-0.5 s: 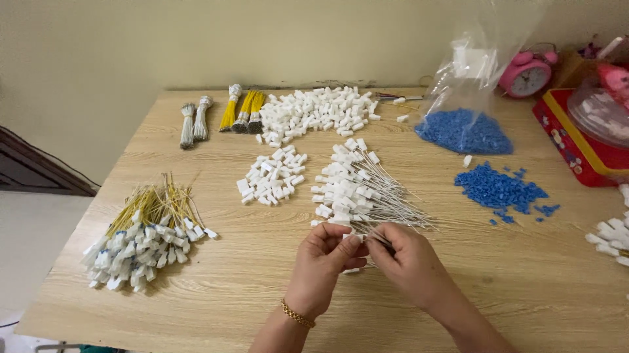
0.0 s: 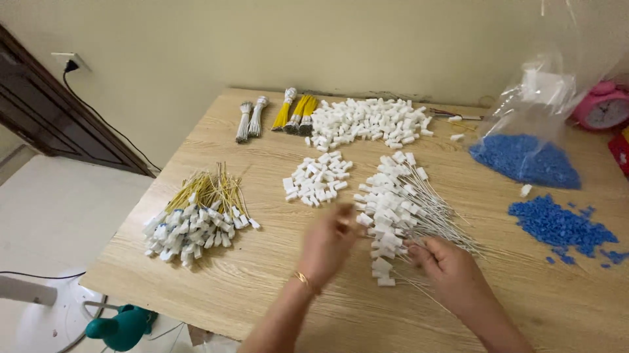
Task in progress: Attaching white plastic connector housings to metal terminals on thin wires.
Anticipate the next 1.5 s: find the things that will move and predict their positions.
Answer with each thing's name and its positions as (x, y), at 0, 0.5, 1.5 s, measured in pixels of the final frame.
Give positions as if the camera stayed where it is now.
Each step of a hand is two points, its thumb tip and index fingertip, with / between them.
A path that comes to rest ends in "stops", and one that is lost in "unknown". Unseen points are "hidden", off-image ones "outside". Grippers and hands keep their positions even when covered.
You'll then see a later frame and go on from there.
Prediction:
bunch of thin white wires: (417, 242) (429, 236) (427, 248)
white connector housing with wire: (375, 237) (358, 229) hidden
white connector housing: (291, 197) (317, 208) (383, 235)
left hand: (362, 224)/(356, 212) (293, 197)/(289, 194) (382, 237)/(385, 232)
right hand: (410, 249)/(412, 253) (425, 246)/(424, 240) (412, 255)/(413, 260)

